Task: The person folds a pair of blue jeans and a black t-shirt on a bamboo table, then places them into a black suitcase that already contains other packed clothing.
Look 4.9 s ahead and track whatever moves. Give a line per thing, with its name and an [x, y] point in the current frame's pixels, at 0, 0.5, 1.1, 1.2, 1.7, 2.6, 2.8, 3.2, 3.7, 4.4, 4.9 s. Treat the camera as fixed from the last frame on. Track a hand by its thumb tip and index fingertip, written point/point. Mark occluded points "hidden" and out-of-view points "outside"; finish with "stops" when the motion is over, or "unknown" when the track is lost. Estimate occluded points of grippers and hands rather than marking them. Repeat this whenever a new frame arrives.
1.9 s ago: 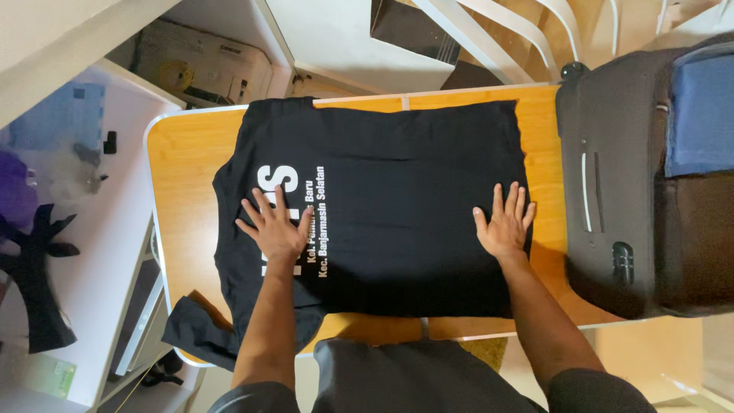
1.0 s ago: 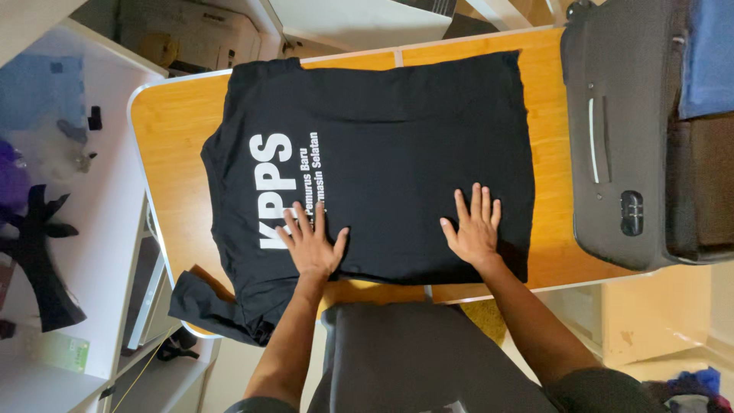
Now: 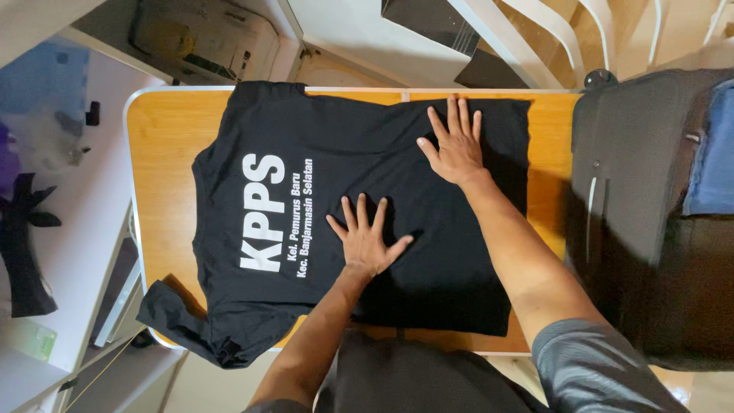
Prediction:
black long-sleeved t-shirt with white lettering: [360, 212] [360, 212] [360, 212] [360, 212] [360, 212] [364, 216] [369, 198] [366, 202] [363, 212] [369, 216] [369, 216]
left hand: [409, 240]/[382, 203] [364, 117]/[348, 85] [363, 207]/[340, 175] [348, 214]/[323, 184] [283, 250]/[255, 230] [263, 311]/[235, 310] [253, 293]/[235, 295] [218, 293]/[228, 293] [221, 304]/[223, 313] [353, 265]/[337, 237] [284, 270]/[253, 247]
right hand: [420, 140]/[432, 107] [456, 150]/[484, 116] [425, 213]/[446, 184] [441, 224]/[464, 195] [469, 228]/[495, 204] [484, 266]/[515, 250] [503, 270]/[526, 263] [528, 268]/[536, 262] [526, 289]/[530, 280] [404, 270]/[417, 241] [507, 271]/[535, 251]

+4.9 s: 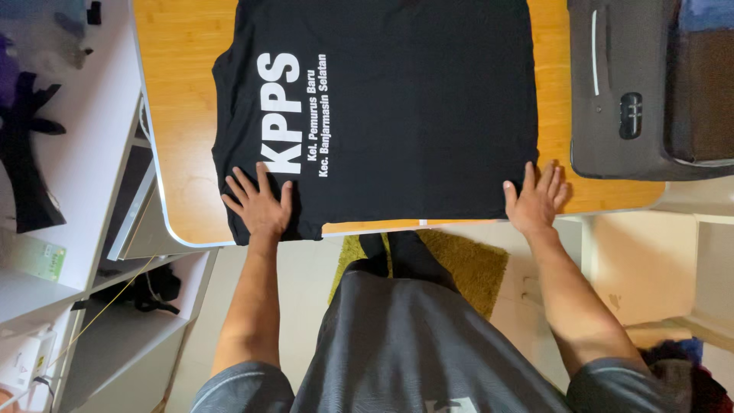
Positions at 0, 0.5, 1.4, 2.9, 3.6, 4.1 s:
black long-sleeved t-shirt with white lettering: [374, 115] [374, 115] [375, 116] [364, 102] [349, 118] [351, 115]
left hand: [291, 183]/[259, 162] [330, 227]/[331, 204] [244, 217]/[232, 217] [242, 215]/[224, 215] [220, 195]/[235, 187] [208, 164]/[262, 153]
right hand: [509, 183]/[536, 162] [471, 222]/[460, 203] [524, 203]/[516, 191] [335, 209]/[338, 208] [292, 234]/[280, 234] [345, 208]/[319, 183]

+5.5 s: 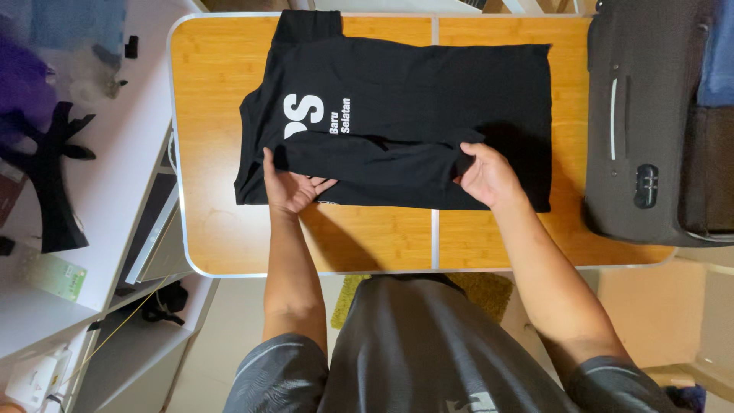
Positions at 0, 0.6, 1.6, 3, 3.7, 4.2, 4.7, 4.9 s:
black long-sleeved t-shirt with white lettering: [395, 124] [398, 126] [398, 125] [403, 156] [403, 178] [411, 176] stops
left hand: [267, 146]/[317, 144] [276, 138]/[291, 133] [264, 179]/[276, 171] [253, 232]/[253, 236] [345, 172]/[334, 164] [346, 140]/[312, 121] [369, 117]/[343, 95] [314, 97]/[279, 84]
right hand: [467, 146]/[452, 140] [477, 175]/[474, 174] [504, 168]/[505, 169] [535, 220]/[550, 215] [459, 177]/[470, 162] [516, 139]/[541, 119] [478, 127]/[502, 101] [487, 128]/[510, 102]

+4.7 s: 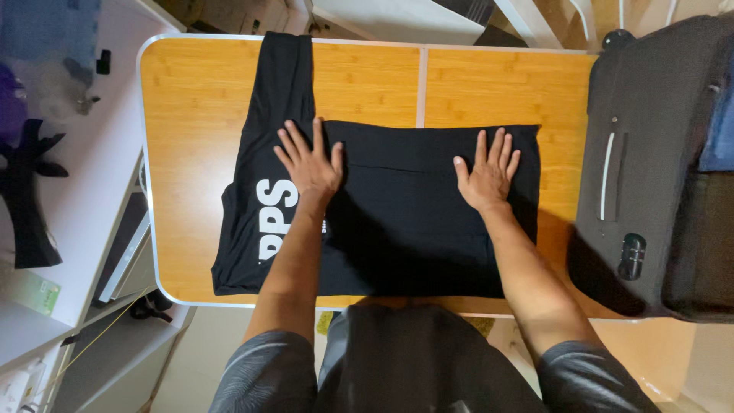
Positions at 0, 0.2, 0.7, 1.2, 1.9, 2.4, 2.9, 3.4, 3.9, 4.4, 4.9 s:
black long-sleeved t-shirt with white lettering: [383, 211] [381, 211] [372, 215] [370, 206] [360, 205] [361, 226] [367, 224] [357, 217] [351, 225] [347, 223] [345, 226]
left hand: [340, 145]/[314, 120] [282, 122]/[245, 107] [285, 139]/[286, 117] [234, 111]/[226, 90] [212, 113]/[214, 110] [223, 215]/[213, 202] [246, 209]/[231, 200] [233, 209]/[220, 211] [236, 219]/[229, 222] [219, 227]/[211, 223] [215, 223]/[211, 217]
right hand: [456, 159]/[484, 131] [466, 160]/[493, 133] [350, 148]/[359, 119] [449, 150]/[452, 132] [517, 177]/[519, 175] [505, 225]/[499, 212] [328, 192]/[340, 167] [301, 181]/[310, 167] [255, 137]/[268, 136] [301, 159]/[320, 148] [312, 72]/[334, 47]

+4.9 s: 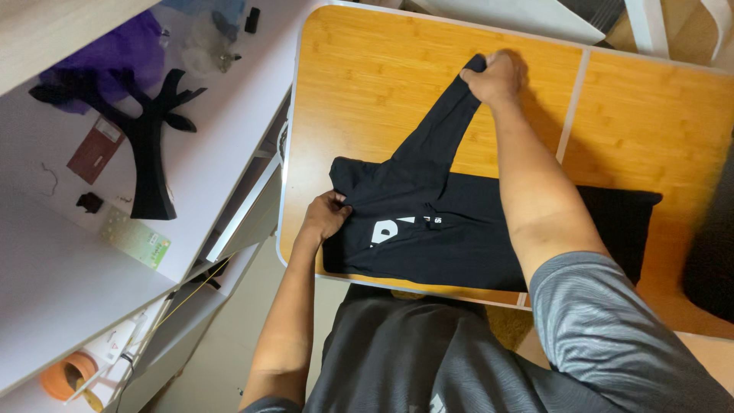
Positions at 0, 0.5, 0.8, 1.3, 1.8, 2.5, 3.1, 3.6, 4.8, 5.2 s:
black long-sleeved t-shirt with white lettering: [484, 229] [486, 230] [499, 225] [511, 236] [493, 223] [483, 225] [486, 223] [486, 219] [480, 223] [479, 225]
left hand: [349, 211]/[341, 203] [352, 209]/[347, 202] [357, 218]/[362, 218] [448, 204]/[426, 217] [386, 217]/[378, 207] [380, 176]/[380, 173] [443, 230]/[432, 214] [422, 229]/[424, 222] [424, 186]/[419, 164] [405, 196]/[376, 175]
right hand: [466, 73]/[494, 51] [567, 144]/[559, 116] [574, 297]/[558, 276] [592, 202]/[589, 186] [562, 217]/[559, 212] [582, 204]/[585, 200] [582, 198]/[585, 195] [594, 195]/[599, 195] [565, 191]/[571, 173] [584, 194]/[605, 191]

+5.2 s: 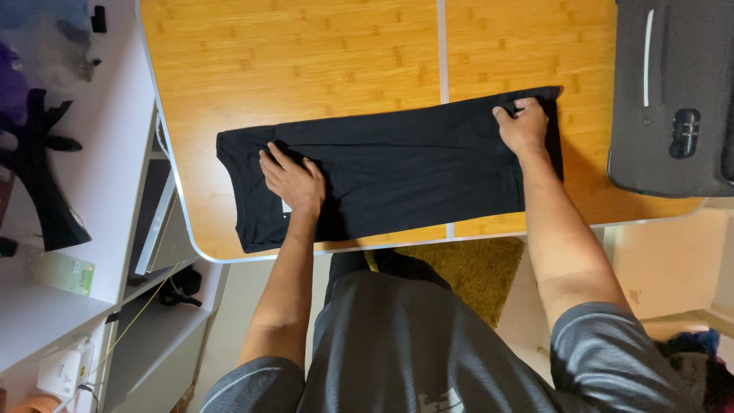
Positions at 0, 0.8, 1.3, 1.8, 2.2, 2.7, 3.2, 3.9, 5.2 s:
black long-sleeved t-shirt with white lettering: [392, 171] [395, 169] [396, 168] [395, 166] [389, 170] [390, 171] [388, 173] [354, 154] [414, 165]
left hand: [308, 159]/[269, 144] [308, 127]/[305, 118] [337, 142]/[323, 133] [349, 184]/[349, 176] [355, 153]/[350, 153] [379, 155]/[352, 125] [379, 158]/[358, 128] [396, 146]/[382, 111] [494, 168]/[487, 145]
right hand: [496, 113]/[517, 105] [508, 107]/[511, 111] [504, 106]/[521, 109] [499, 139]/[506, 128] [491, 102]/[516, 90] [450, 107]/[450, 104] [416, 161]/[433, 128] [504, 156]/[539, 154] [556, 167]/[557, 149]

